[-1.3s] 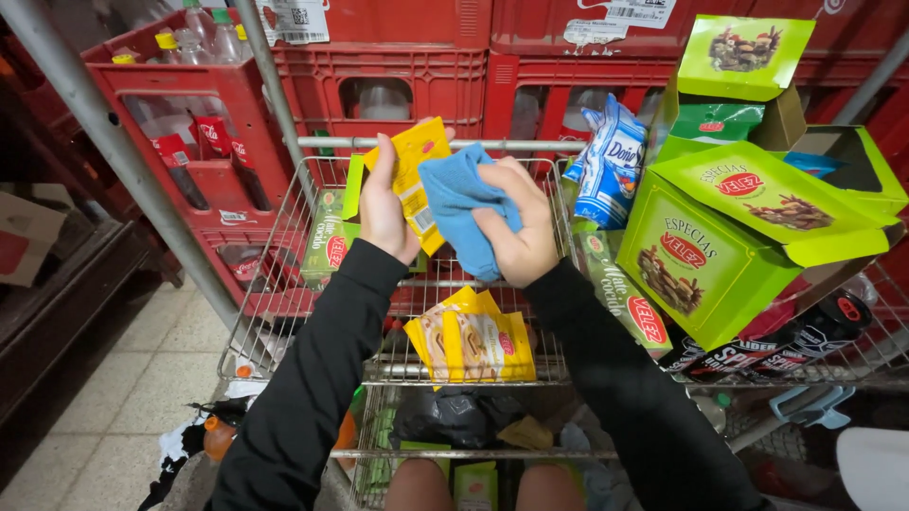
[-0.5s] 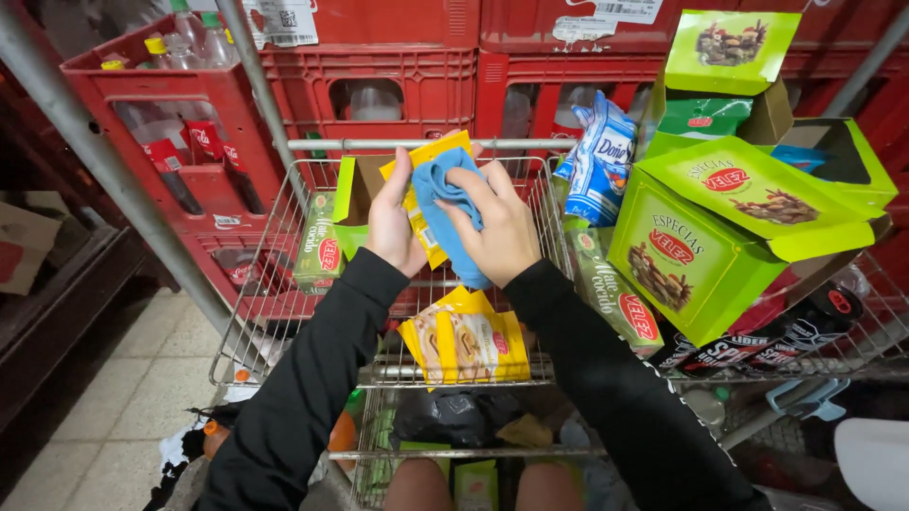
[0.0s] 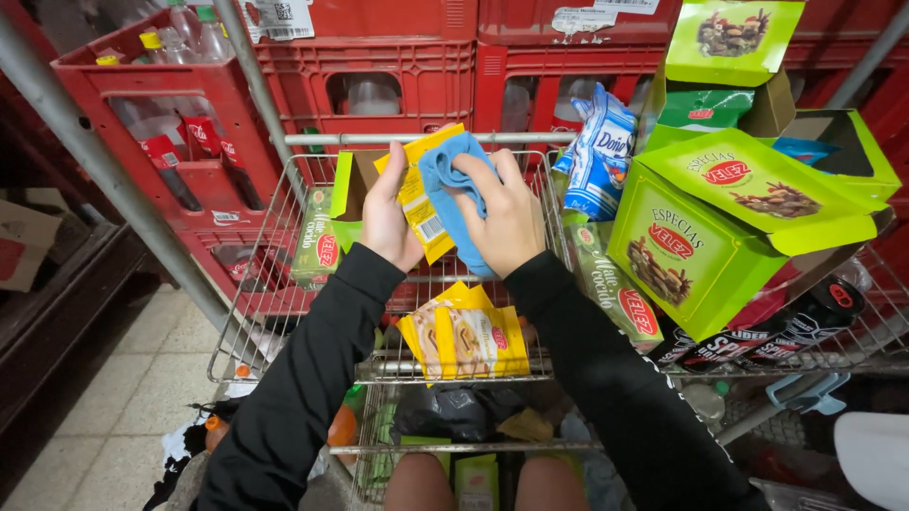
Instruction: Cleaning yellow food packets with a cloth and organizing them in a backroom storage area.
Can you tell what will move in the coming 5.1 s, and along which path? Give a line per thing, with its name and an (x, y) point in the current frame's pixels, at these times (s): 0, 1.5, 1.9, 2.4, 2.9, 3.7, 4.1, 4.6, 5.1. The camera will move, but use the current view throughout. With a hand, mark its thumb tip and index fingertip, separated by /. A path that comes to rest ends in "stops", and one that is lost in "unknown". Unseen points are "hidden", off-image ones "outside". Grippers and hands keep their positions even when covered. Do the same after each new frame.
blue cleaning cloth: (454, 192) (464, 163) (448, 178) (440, 194) (439, 210) (452, 202) (460, 186) (483, 160) (419, 216)
yellow spice packet: (420, 196) (442, 212) (441, 227) (446, 205) (420, 167) (395, 171) (398, 174) (405, 175) (393, 168)
left hand: (394, 136)/(435, 146) (421, 149)/(451, 153) (402, 150)/(460, 152) (381, 146)/(455, 153) (366, 137)/(437, 130) (338, 135)/(399, 107) (339, 130)/(394, 120) (339, 123)/(388, 124) (344, 130)/(394, 128)
right hand: (453, 187)/(454, 165) (474, 185)/(465, 156) (453, 201)/(442, 170) (435, 217)/(420, 192) (423, 228)/(401, 219) (449, 229)/(439, 219) (466, 196)/(454, 195) (510, 179)/(485, 164) (447, 215)/(412, 217)

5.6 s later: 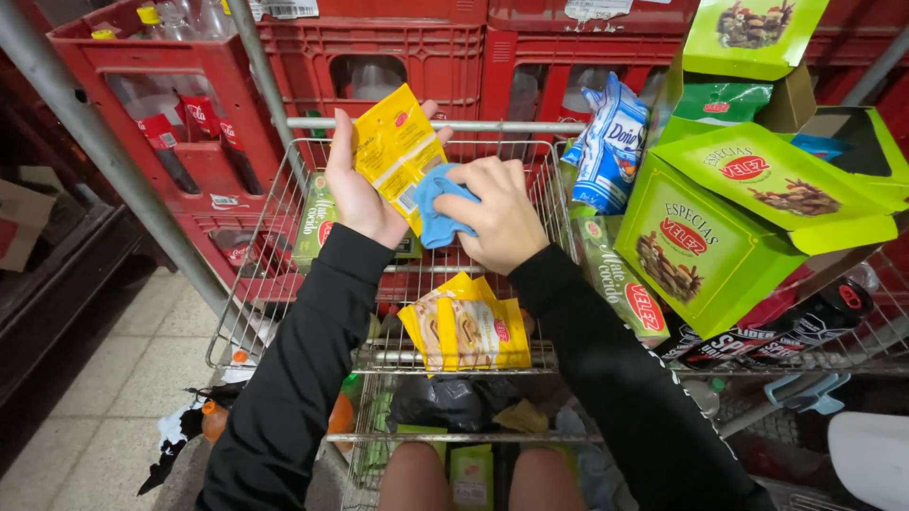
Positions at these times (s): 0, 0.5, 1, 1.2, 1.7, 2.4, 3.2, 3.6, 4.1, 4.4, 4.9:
blue cleaning cloth: (443, 203) (480, 165) (472, 178) (448, 196) (453, 206) (474, 183) (494, 138) (454, 167) (444, 194) (433, 203) (432, 208)
yellow spice packet: (402, 153) (403, 159) (409, 166) (413, 175) (438, 178) (432, 197) (441, 192) (442, 211) (431, 165) (417, 154) (403, 157)
left hand: (336, 112)/(388, 109) (336, 103)/(385, 105) (362, 113)/(414, 115) (382, 122)/(431, 136) (410, 137)/(454, 163) (412, 130)/(448, 140) (407, 127)/(448, 136) (410, 138)/(457, 144) (369, 129)/(452, 127) (372, 123)/(430, 112) (341, 121)/(406, 93)
right hand: (457, 204)/(435, 207) (500, 184)/(482, 171) (479, 165)/(492, 132) (441, 185)/(453, 155) (433, 196)/(448, 164) (461, 170)/(482, 142) (500, 159)/(495, 131) (456, 183)/(440, 160) (422, 215)/(405, 198) (416, 225)/(399, 210) (444, 227)/(432, 206)

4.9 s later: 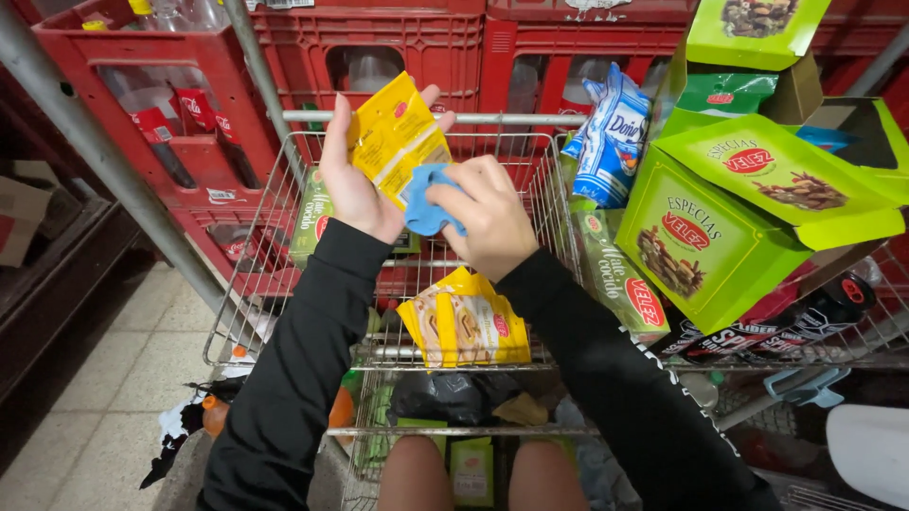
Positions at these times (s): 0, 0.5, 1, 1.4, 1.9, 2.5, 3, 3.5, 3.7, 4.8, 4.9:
blue cleaning cloth: (430, 197) (458, 167) (438, 188) (417, 217) (432, 191) (480, 199) (493, 186) (465, 152) stops
yellow spice packet: (401, 145) (421, 161) (432, 156) (401, 141) (397, 141) (447, 109) (403, 123) (457, 148) (440, 129) (444, 133) (457, 171)
left hand: (336, 107)/(403, 79) (372, 103)/(430, 105) (393, 113)/(463, 115) (330, 110)/(409, 81) (328, 110)/(403, 88) (416, 127)/(417, 105) (384, 122)/(373, 111) (438, 144)/(442, 131) (420, 138)/(428, 125) (430, 143)/(442, 134) (443, 158)/(455, 157)
right hand: (443, 217)/(430, 195) (471, 179)/(457, 158) (441, 193)/(425, 173) (426, 247)/(407, 216) (452, 213)/(433, 188) (478, 145)/(507, 134) (494, 151)/(519, 139) (487, 167)/(467, 145) (465, 177)/(448, 157) (493, 165)/(455, 154) (488, 168)/(449, 157)

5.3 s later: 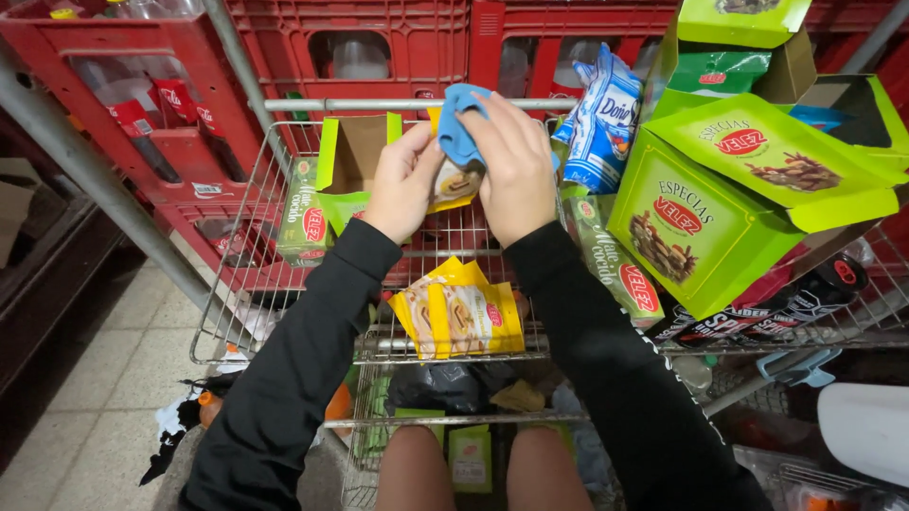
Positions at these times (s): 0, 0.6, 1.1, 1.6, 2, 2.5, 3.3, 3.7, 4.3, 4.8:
yellow spice packet: (452, 168) (323, 85) (354, 135) (372, 152) hidden hidden hidden hidden (377, 184) (377, 184)
left hand: (441, 145)/(458, 135) (302, 87)/(303, 64) (327, 125)/(324, 115) (369, 169)/(359, 153) (368, 187)/(355, 164) unknown
right hand: (479, 151)/(462, 113) (493, 158)/(472, 115) (492, 156)/(474, 114) (499, 141)/(465, 113) (496, 142)/(464, 115) (500, 144)/(463, 116) (498, 143)/(462, 120) (500, 142)/(467, 117) (509, 155)/(489, 102) (505, 153)/(487, 104)

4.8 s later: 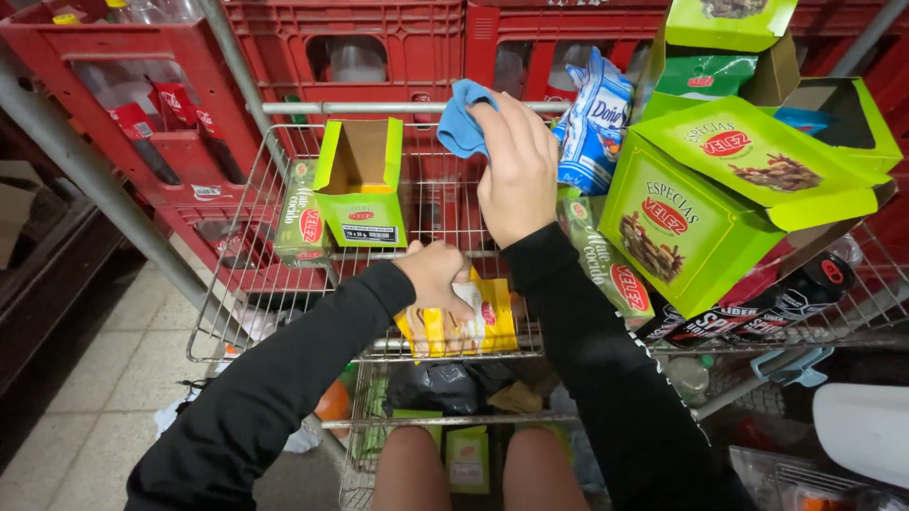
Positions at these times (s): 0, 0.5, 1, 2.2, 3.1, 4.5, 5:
blue cleaning cloth: (464, 118) (488, 102) (505, 93) (482, 124) (432, 143) (465, 89) (466, 128)
yellow spice packet: (472, 317) (461, 217) (442, 120) (435, 163) (397, 104) (410, 129) (426, 172)
left hand: (464, 319)/(443, 292) (458, 224)/(469, 210) (437, 127)/(445, 98) (414, 110)/(461, 105) (324, 102)/(387, 78) (361, 91)/(421, 97) (392, 107)/(448, 107)
right hand: (493, 156)/(475, 108) (503, 136)/(488, 105) (518, 130)/(506, 84) (460, 161)/(425, 120) (414, 174)/(377, 167) (507, 113)/(464, 75) (453, 155)/(419, 119)

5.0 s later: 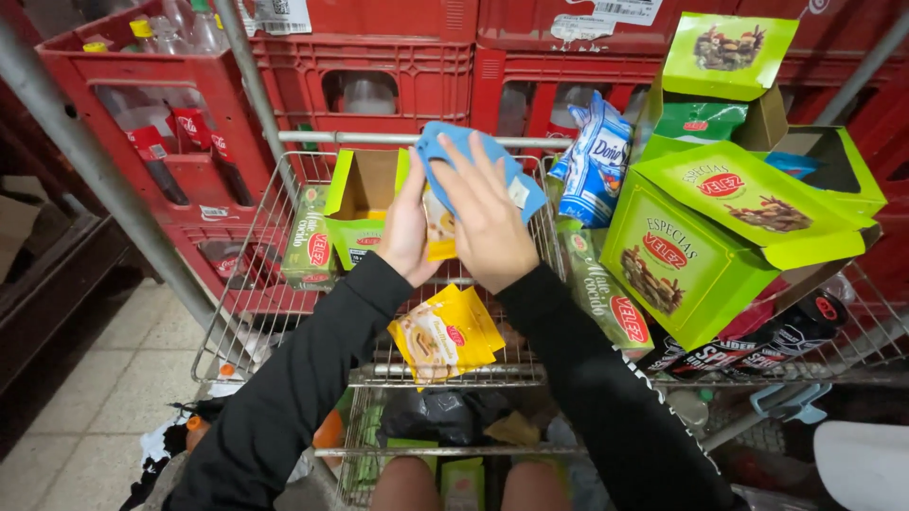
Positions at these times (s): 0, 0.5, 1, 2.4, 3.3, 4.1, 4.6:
blue cleaning cloth: (476, 170) (445, 192) (435, 195) (498, 173) (425, 201) (457, 186) (478, 152)
yellow spice packet: (440, 213) (427, 199) (407, 163) (383, 148) (387, 137) (378, 145) (386, 153)
left hand: (407, 149)/(458, 149) (373, 164)/(419, 154) (354, 140)/(406, 129) (315, 115)/(378, 98) (316, 119)/(374, 102) (308, 118)/(370, 94) (315, 121)/(393, 103)
right hand: (463, 195)/(432, 162) (431, 220)/(397, 189) (421, 228)/(390, 211) (474, 183)/(460, 189) (395, 243)/(391, 239) (434, 204)/(423, 209) (486, 184)/(468, 153)

